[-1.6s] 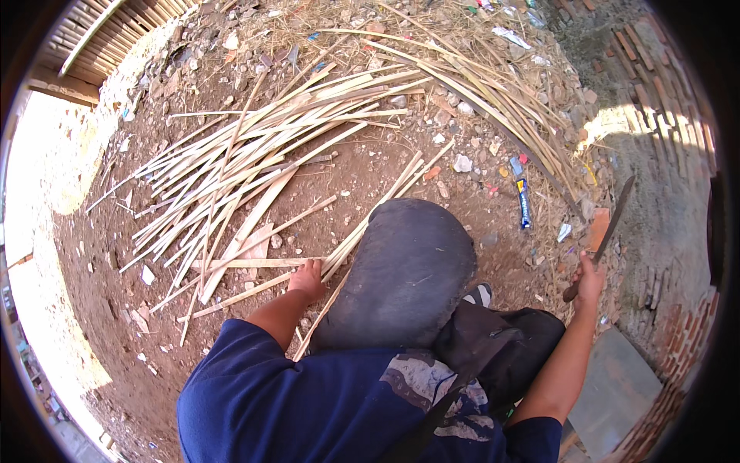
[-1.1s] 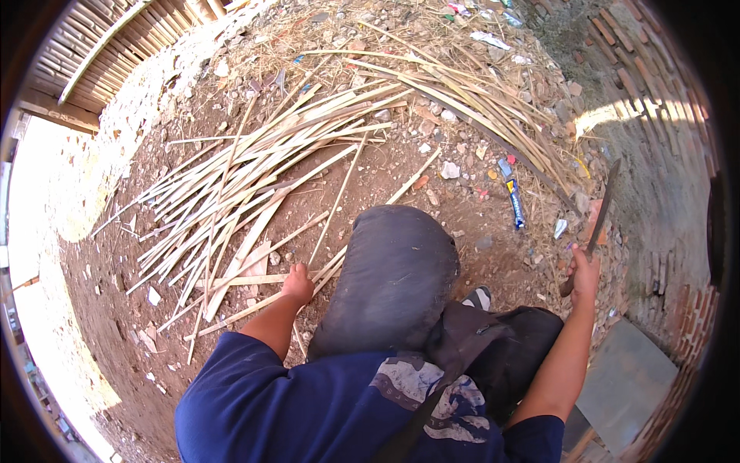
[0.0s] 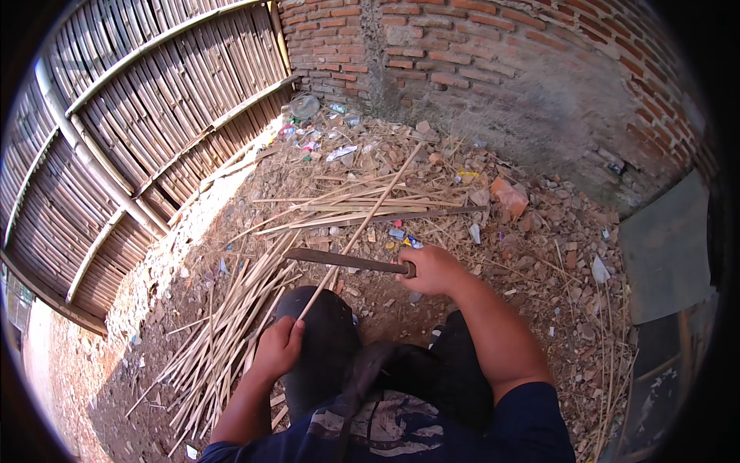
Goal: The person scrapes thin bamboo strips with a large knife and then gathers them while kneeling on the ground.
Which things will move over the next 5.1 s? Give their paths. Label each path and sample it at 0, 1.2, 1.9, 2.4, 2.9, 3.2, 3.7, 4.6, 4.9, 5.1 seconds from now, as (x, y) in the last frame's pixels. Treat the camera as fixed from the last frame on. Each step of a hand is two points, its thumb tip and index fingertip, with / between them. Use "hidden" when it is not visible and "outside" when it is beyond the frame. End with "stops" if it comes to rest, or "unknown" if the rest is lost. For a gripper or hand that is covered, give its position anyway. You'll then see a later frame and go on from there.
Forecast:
large knife: (350, 262) (408, 221) (361, 274) (364, 269) (373, 262) (431, 207) (434, 218) (433, 220) (371, 265) (418, 211)
thin bamboo strip: (356, 235) (410, 233) (410, 248) (411, 247) (415, 242) (415, 241) (415, 237) (418, 245) (416, 243) (419, 238)
left hand: (300, 324)/(293, 335) (368, 315)/(358, 317) (373, 319)/(357, 319) stops
right hand: (402, 279)/(407, 267) (432, 271)/(437, 256) (416, 292)/(415, 272) (416, 290)/(419, 271) (422, 285)/(425, 268) (439, 254)/(449, 243) (443, 256)/(451, 241) (444, 259)/(451, 249) (417, 292)/(422, 274) (438, 262)/(445, 249)

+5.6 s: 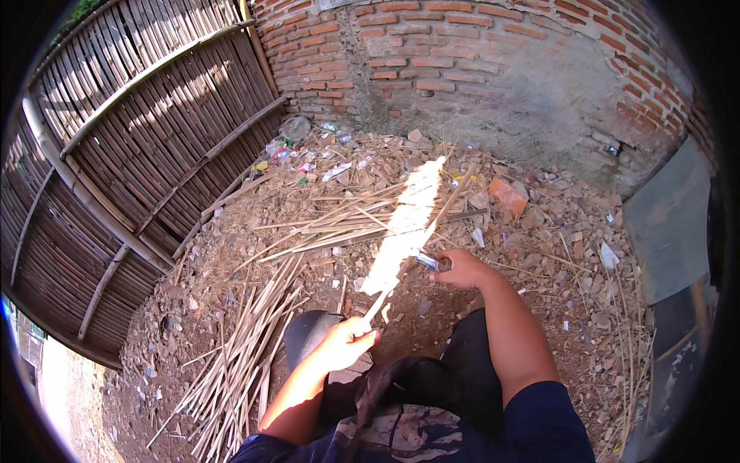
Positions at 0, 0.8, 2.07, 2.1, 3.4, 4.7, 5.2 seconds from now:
large knife: (399, 238) (398, 244) (399, 233) (414, 216) (367, 287) (409, 208) (431, 198)
thin bamboo strip: (416, 250) (418, 249) (413, 238) (409, 234) (414, 240) (417, 248) (428, 255)
left hand: (376, 337)/(369, 339) (378, 336)/(370, 339) (371, 339)/(359, 334) (369, 338)/(357, 332) (367, 340)/(356, 333) (362, 349)/(351, 340) (359, 346)/(353, 339)
right hand: (431, 278)/(438, 262) (431, 280)/(438, 267) (438, 269)/(439, 259) (442, 264)/(442, 253) (423, 288)/(424, 275) (424, 264)/(431, 263) (425, 259)/(420, 254)

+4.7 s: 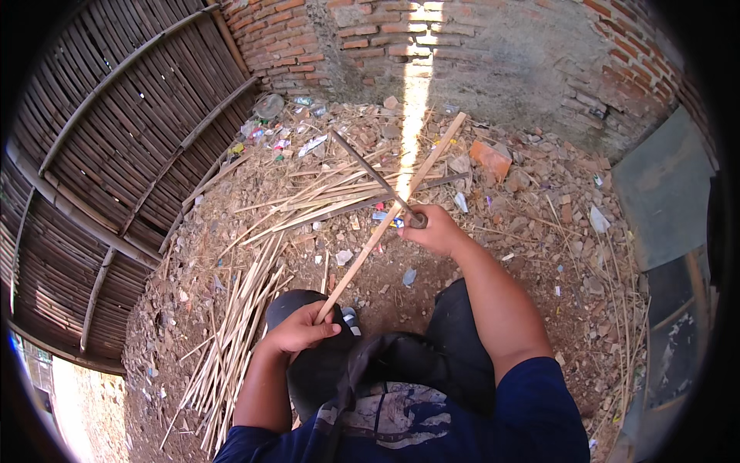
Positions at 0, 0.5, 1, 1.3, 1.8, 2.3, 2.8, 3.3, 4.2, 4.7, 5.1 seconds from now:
large knife: (378, 177) (400, 165) (354, 213) (371, 215) (367, 210) (384, 186) (382, 189) (402, 189) (372, 220) (371, 216) (361, 230)
thin bamboo strip: (388, 218) (401, 224) (400, 221) (401, 219) (391, 210) (381, 201) (386, 211) stops
left hand: (340, 328)/(328, 320) (338, 324)/(331, 318) (342, 302)/(328, 310) (352, 297)/(337, 306) (352, 311)/(333, 316) stops
right hand: (399, 234)/(406, 233) (398, 229)/(393, 224) (404, 243)/(406, 218) (411, 244)/(420, 234) (407, 245)/(416, 233) (412, 234)/(419, 223) (415, 234)/(421, 223) (418, 232)/(424, 219) (412, 253)/(414, 236) (417, 246)/(421, 228) (410, 256)/(412, 242)

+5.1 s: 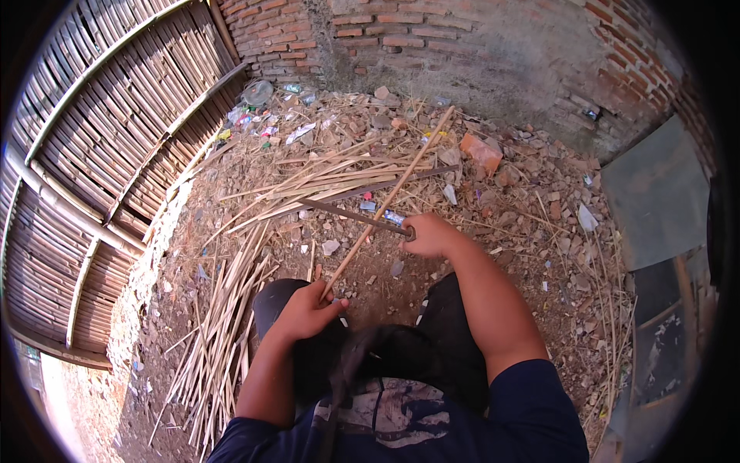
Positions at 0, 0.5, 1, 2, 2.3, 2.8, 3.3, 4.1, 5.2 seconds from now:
large knife: (356, 218) (377, 189) (384, 183) (387, 181) (369, 196) (364, 206) (355, 222) (388, 177) (369, 206)
right hand: (406, 247)/(408, 231) (415, 235)/(420, 216) (420, 231)/(422, 215) (416, 232)/(422, 214) (411, 236)/(414, 219) (412, 240)/(413, 224) (406, 248)/(406, 230) (417, 229)/(420, 212) (407, 245)/(407, 229)

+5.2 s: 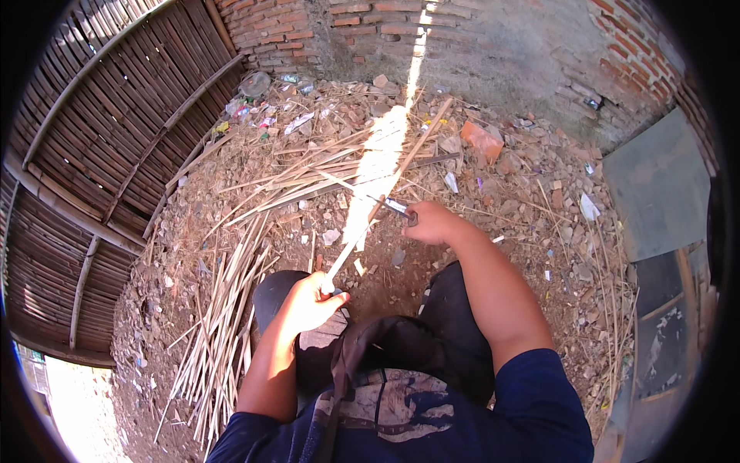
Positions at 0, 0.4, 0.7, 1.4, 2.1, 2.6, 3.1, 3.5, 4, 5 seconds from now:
large knife: (367, 196) (381, 169) (351, 214) (357, 216) (420, 166) (389, 160) (376, 170) (337, 221) (343, 217) (392, 165)
thin bamboo strip: (387, 193) (389, 192) (390, 199) (389, 196) (390, 191) (380, 179) (387, 190) stops
right hand: (406, 234)/(406, 218) (412, 222)/(414, 209) (401, 243)/(397, 234) (409, 236)/(407, 220) (423, 205)/(432, 190) (410, 216)/(417, 211) (407, 217)/(414, 205) (393, 240)/(394, 227) (392, 242)/(395, 229) (409, 217)/(417, 213)

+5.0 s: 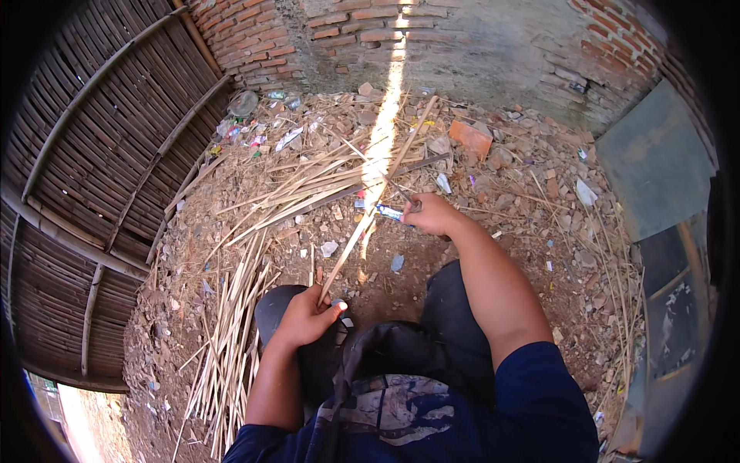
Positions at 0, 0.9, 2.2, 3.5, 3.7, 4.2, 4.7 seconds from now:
large knife: (379, 172) (341, 219) (362, 187) (335, 249) (369, 185) (368, 180) (366, 178)
thin bamboo strip: (377, 199) (378, 200) (381, 204) (385, 214) (380, 203) (386, 211) (379, 200)
right hand: (401, 223)/(409, 218) (391, 243)/(392, 231) (401, 230)/(403, 215) (395, 254)/(392, 237) (404, 235)/(406, 218) (400, 228)/(409, 212) (399, 231)/(404, 221)

